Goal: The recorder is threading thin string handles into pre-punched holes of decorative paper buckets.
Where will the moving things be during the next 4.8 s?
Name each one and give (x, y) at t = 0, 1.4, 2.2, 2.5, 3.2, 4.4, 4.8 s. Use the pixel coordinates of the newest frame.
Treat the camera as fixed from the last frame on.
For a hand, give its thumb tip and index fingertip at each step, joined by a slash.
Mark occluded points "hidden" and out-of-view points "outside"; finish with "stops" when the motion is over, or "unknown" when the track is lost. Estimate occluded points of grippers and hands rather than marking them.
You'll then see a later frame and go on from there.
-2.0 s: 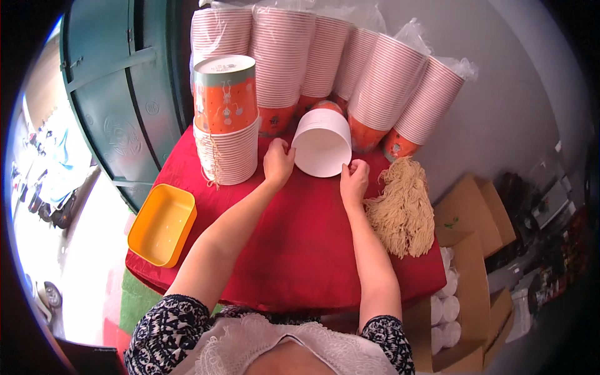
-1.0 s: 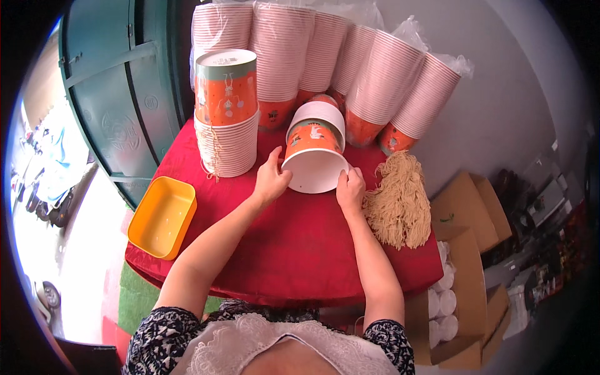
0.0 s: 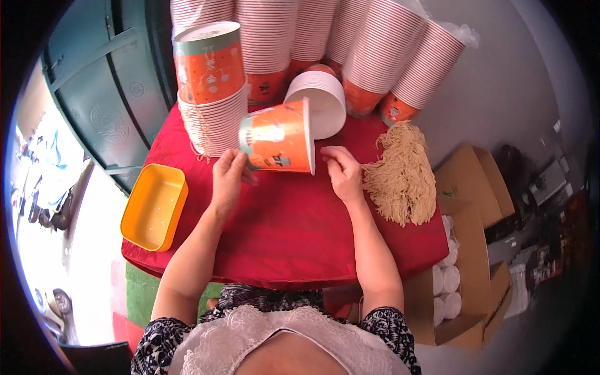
orange printed paper bucket: (277, 138) (276, 176) stops
thin beige string: hidden hidden (354, 191) (346, 229) (342, 240) (351, 220) (351, 219)
left hand: (242, 153)/(245, 159) (220, 154)/(222, 149) (220, 153)/(221, 150) (227, 161)/(229, 157) (298, 230)/(286, 241) (260, 204)/(258, 195) (259, 196)/(257, 188)
right hand: (332, 159)/(325, 149) (382, 162)/(380, 157) (342, 191)/(344, 191) (312, 232)/(314, 232) (305, 242)/(308, 242) (314, 211)/(315, 219) (311, 208)/(312, 216)

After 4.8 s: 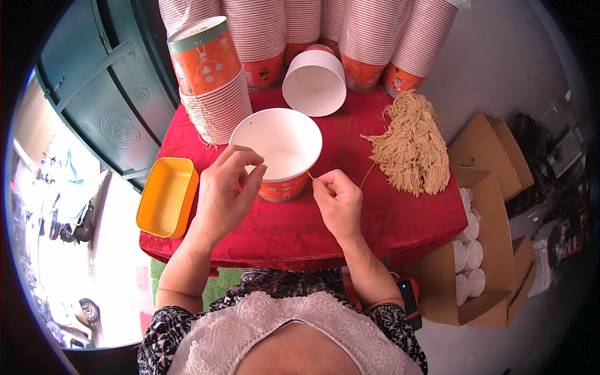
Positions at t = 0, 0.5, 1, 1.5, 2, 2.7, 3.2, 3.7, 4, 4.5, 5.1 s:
orange printed paper bucket: (277, 155) (277, 155) (277, 155) (277, 155) (276, 153) (270, 130) (267, 141) (269, 140) stops
thin beige string: (358, 188) (358, 187) (359, 187) (359, 186) (356, 191) (338, 201) (344, 201) (361, 191) (361, 189) (362, 188) (364, 183)
left hand: (259, 170)/(256, 163) (281, 157)/(286, 146) (285, 155)/(290, 150) (292, 162)/(303, 150) (302, 170)/(299, 173) (288, 163)/(285, 164) (288, 169)/(288, 167) (297, 167)/(295, 168) (297, 161)/(295, 163) (296, 156)/(297, 159) (297, 154)/(298, 158)
right hand: (316, 180)/(318, 188) (315, 179)/(318, 185) (316, 181)/(319, 188) (314, 175)/(316, 181) (314, 170)/(312, 182) (302, 153)/(308, 164) (301, 156)/(311, 164) (302, 157)/(315, 168) (303, 156)/(315, 167) (305, 157)/(317, 168) (307, 160)/(314, 167)

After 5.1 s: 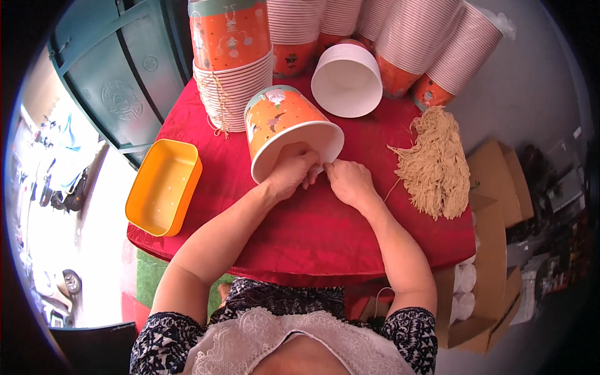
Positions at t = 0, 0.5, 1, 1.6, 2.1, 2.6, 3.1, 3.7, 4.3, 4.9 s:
thin beige string: (385, 199) (387, 196) (371, 172) (330, 216) (332, 216) stops
left hand: (319, 157)/(318, 162) (321, 164)/(321, 168) (326, 171)/(323, 170) (322, 168)/(319, 169) (322, 168)/(321, 168) (321, 169)/(318, 168) (315, 171)/(318, 164) (312, 166)/(314, 157) (319, 167)/(317, 160) (312, 162)/(310, 157)
right hand: (327, 165)/(332, 172) (325, 179)/(326, 181) (326, 180)/(323, 182) (333, 165)/(328, 154) (330, 167)/(331, 163) (326, 175)/(328, 171) (327, 162)/(325, 153) (330, 165)/(325, 151) (327, 167)/(328, 161) (324, 179)/(326, 176)

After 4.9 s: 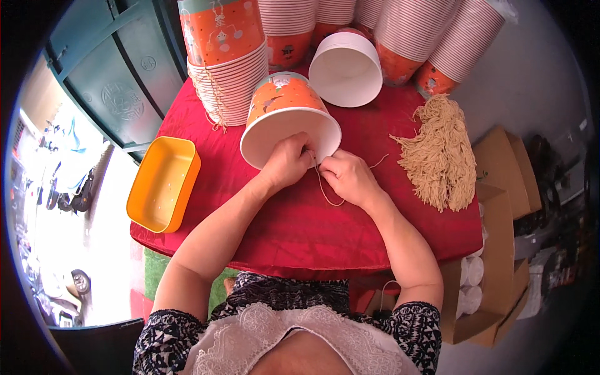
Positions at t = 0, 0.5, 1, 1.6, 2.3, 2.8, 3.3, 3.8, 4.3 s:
orange printed paper bucket: (289, 120) (290, 120) (290, 120) (301, 118) (295, 118) (297, 119) stops
thin beige string: (336, 204) (336, 201) (335, 198) (336, 197) (356, 195) (343, 214) (344, 213) stops
left hand: (312, 153)/(310, 148) (312, 152)/(307, 153) (319, 152)/(316, 158) (317, 168)/(320, 163) (317, 160)/(317, 162) (320, 153)/(320, 156) (322, 153)/(323, 156) (322, 152)/(321, 157) (317, 147)/(321, 155)
right hand: (325, 170)/(326, 167) (329, 170)/(331, 168) (328, 170)/(330, 168) (329, 167)/(330, 166) (343, 166)/(347, 169) (331, 162)/(336, 148) (332, 161)/(331, 153) (326, 162)/(329, 156) (327, 157)/(328, 158)

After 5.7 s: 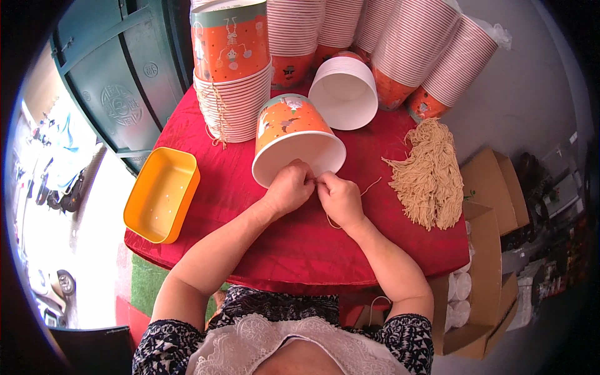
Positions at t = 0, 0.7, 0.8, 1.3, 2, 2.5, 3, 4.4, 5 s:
orange printed paper bucket: (297, 139) (300, 139) (299, 139) (294, 140) (292, 141) (295, 139) (294, 145) (282, 219) (271, 211)
left hand: (309, 182)/(309, 178) (310, 185)/(310, 182) (311, 186)/(310, 184) (309, 179)/(304, 177) (308, 177)/(302, 178) (307, 174)/(301, 174) (314, 197)/(312, 191) (260, 290)/(266, 279) (251, 287)/(258, 274)
right hand: (320, 182)/(321, 180) (320, 180)/(319, 182) (320, 180)/(319, 181) (324, 187)/(324, 186) (330, 192)/(323, 193) (328, 192)/(324, 193) (334, 163)/(340, 171) (335, 201)/(345, 204) (329, 194)/(331, 191)

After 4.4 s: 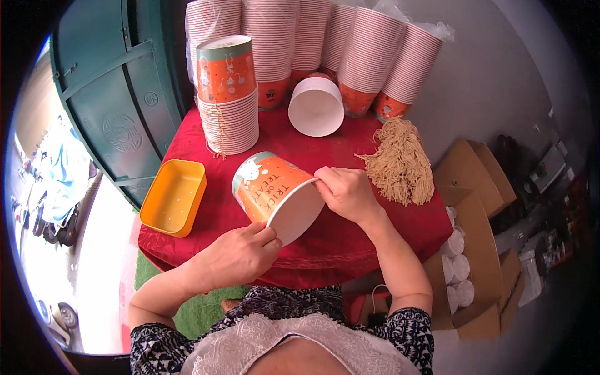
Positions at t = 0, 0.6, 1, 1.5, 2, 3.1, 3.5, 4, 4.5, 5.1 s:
orange printed paper bucket: (278, 196) (270, 192) (263, 181) (269, 157) (276, 164) stops
thin beige string: hidden hidden hidden (329, 161) (315, 181) (326, 170) (314, 169) (313, 170) (307, 174) (308, 174)
left hand: (266, 259)/(270, 248) (258, 257)/(263, 244) (246, 236)/(249, 223) (261, 198)/(262, 186) (276, 203)/(275, 190) (301, 234)/(298, 234) (297, 226)/(294, 217) (288, 195)/(287, 187) (278, 168)/(272, 166) (286, 184)/(293, 179)
right hand: (317, 181)/(325, 181) (312, 177)/(313, 174) (298, 160)/(304, 158) (332, 170)/(326, 154) (351, 197)/(335, 201) (349, 177)/(341, 179) (306, 215)/(302, 204) (313, 205)/(317, 207) (305, 207)/(314, 210) (300, 201)/(308, 203)

